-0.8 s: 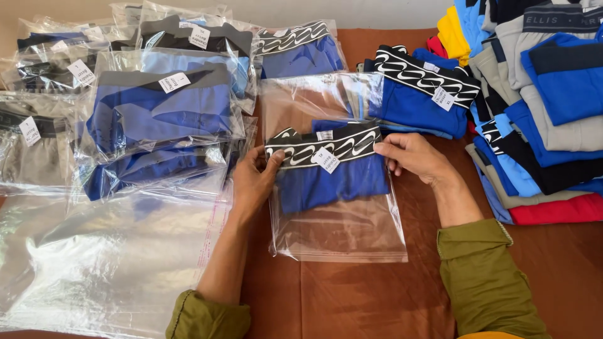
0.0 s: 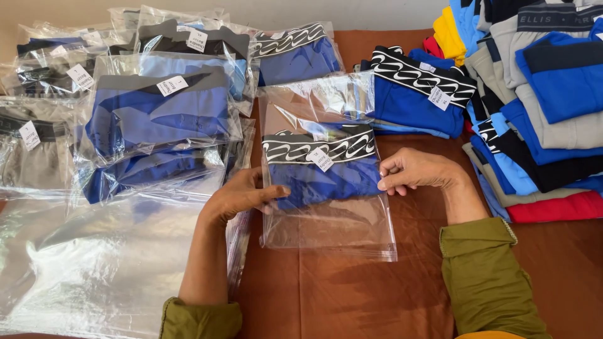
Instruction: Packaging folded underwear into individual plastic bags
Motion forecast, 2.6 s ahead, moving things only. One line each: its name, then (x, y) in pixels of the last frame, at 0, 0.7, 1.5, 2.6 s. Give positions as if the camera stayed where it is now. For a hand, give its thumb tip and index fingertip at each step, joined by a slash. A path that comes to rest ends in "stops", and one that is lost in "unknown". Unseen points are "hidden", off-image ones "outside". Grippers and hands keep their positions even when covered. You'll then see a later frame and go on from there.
blue underwear with black-and-white patterned waistband: (322, 170) (342, 126) (328, 107) (322, 164)
clear plastic bag: (324, 171) (357, 154) (337, 133) (330, 200)
left hand: (292, 190)/(286, 184) (289, 172)/(277, 128) (265, 155)/(249, 153) (281, 181)/(277, 198)
right hand: (381, 189)/(382, 189) (435, 103)/(430, 104) (423, 106)/(416, 108) (383, 180)/(383, 190)

